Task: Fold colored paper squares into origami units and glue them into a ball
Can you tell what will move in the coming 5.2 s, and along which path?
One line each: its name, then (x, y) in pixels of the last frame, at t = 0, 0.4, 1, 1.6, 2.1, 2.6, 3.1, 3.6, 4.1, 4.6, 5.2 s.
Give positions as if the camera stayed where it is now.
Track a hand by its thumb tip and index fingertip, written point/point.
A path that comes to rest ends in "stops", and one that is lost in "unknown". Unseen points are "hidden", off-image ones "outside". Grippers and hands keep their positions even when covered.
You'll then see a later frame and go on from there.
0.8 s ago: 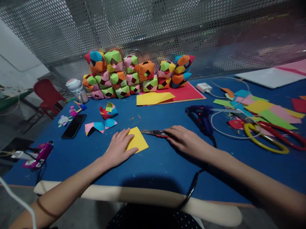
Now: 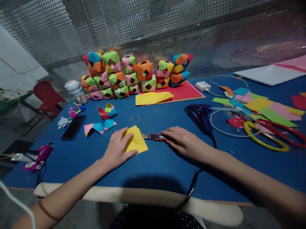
red and black utility knife: (162, 137) (169, 148) (169, 151) (168, 155) (165, 158) (164, 161) (163, 165) (161, 169) (158, 170) (152, 172) (141, 175)
left hand: (136, 151)/(134, 135) (135, 147)/(139, 138) (135, 147)/(142, 139) (135, 147)/(142, 140) unknown
right hand: (167, 140)/(159, 136) (177, 150)/(167, 145) (177, 155)/(166, 148) (178, 160)/(167, 152) (175, 164)/(164, 154) (174, 166)/(163, 155) (175, 174)/(165, 161) (170, 179)/(164, 165) (167, 179)/(160, 165) (160, 180)/(154, 167) (152, 182)/(144, 169)

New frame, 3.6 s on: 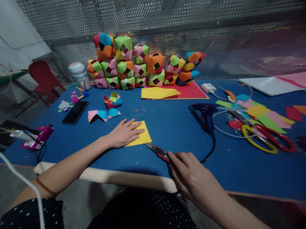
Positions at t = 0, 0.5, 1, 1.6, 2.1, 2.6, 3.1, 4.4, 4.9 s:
yellow paper square: (141, 134) (141, 134) hidden hidden (140, 134) (142, 135) (133, 134) (139, 139) (138, 139)
red and black utility knife: (166, 156) (162, 157) (156, 159) (146, 160) (159, 146) (165, 121) (179, 127) stops
right hand: (172, 166)/(166, 154) (169, 166)/(162, 154) (163, 167)/(156, 156) (154, 168)/(147, 157) (168, 155)/(161, 143) (165, 129)/(163, 124) (140, 126)/(139, 126) (148, 133)/(146, 136) (148, 140)/(144, 141)

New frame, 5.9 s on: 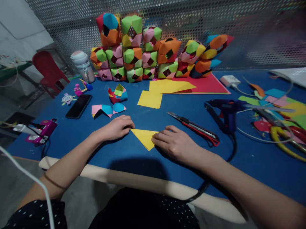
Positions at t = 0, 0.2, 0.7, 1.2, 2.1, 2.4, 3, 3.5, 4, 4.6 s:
yellow paper square: (147, 138) (147, 138) (147, 138) (148, 138) (148, 138) (150, 139) (147, 141) (150, 138) (151, 138) (153, 126)
left hand: (129, 128)/(134, 130) (129, 128)/(133, 131) (129, 128)/(134, 131) (136, 132)/(134, 132) (129, 125)/(133, 128) (147, 141)/(149, 136) (153, 149)/(150, 138) (143, 146)/(139, 136) (145, 134)/(143, 134) (143, 125)/(143, 122)
right hand: (156, 142)/(153, 142) (157, 142)/(152, 143) (158, 143)/(153, 144) (158, 144)/(154, 145) (159, 146)/(155, 147) (158, 146)/(155, 147) (154, 141)/(147, 130) (174, 140)/(165, 129) (176, 128)/(170, 120) (160, 129)/(156, 117)

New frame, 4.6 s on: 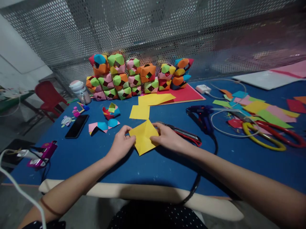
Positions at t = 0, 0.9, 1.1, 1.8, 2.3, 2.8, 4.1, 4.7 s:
yellow paper square: (144, 137) (143, 145) stops
left hand: (135, 136)/(135, 134) (129, 137)/(132, 139) (128, 137)/(132, 139) (128, 137)/(131, 139) (129, 137)/(132, 138) (129, 136)/(132, 138) (137, 141)/(139, 140) (142, 149)/(138, 143)
right hand: (151, 138)/(147, 128) (155, 140)/(152, 143) (153, 145)/(152, 146) (152, 151)/(145, 149) stops

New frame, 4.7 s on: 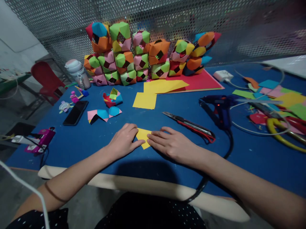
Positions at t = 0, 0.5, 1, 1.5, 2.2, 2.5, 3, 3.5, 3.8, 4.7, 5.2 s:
yellow paper square: (144, 137) (147, 138) (151, 138) (145, 137) (151, 138) (153, 134) (149, 115) (138, 116) (135, 119) (140, 117) (140, 117)
left hand: (144, 141)/(140, 134) (146, 144)/(147, 139) (146, 144)/(145, 140) (145, 145)/(140, 139) (141, 136)/(138, 125) (141, 132)/(140, 117) (143, 119)/(136, 103) (136, 117)/(129, 104) (130, 113)/(123, 98) (164, 136)/(160, 142) (159, 138)/(166, 137)
right hand: (155, 145)/(147, 141) (156, 146)/(146, 142) (176, 142)/(165, 142) (158, 143)/(149, 136) (165, 140)/(164, 138) (165, 132)/(164, 136) (158, 122)/(154, 124) (173, 103)/(171, 103) (177, 107)/(182, 111) (156, 140)/(156, 151) (162, 134)/(158, 147)

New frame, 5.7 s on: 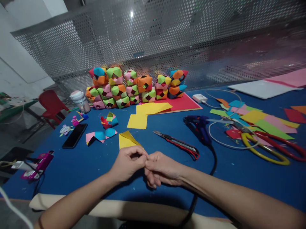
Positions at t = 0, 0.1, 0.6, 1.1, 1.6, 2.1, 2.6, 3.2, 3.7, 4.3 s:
left hand: (147, 156)/(149, 160) (147, 154)/(149, 157) (144, 155)/(150, 151) (145, 153)/(149, 152) (146, 158)/(148, 166) (149, 158)/(146, 161) (150, 157)/(147, 163) (149, 163)/(147, 166) (147, 155)/(142, 168) (82, 188)/(78, 195)
right hand: (145, 161)/(146, 172) (145, 158)/(146, 170) (146, 147)/(144, 153) (146, 151)/(143, 157) (142, 166)/(147, 170) (148, 159)/(142, 158) (146, 151)/(150, 159) (150, 162)/(148, 168) (162, 140)/(170, 150) outside/(101, 228)

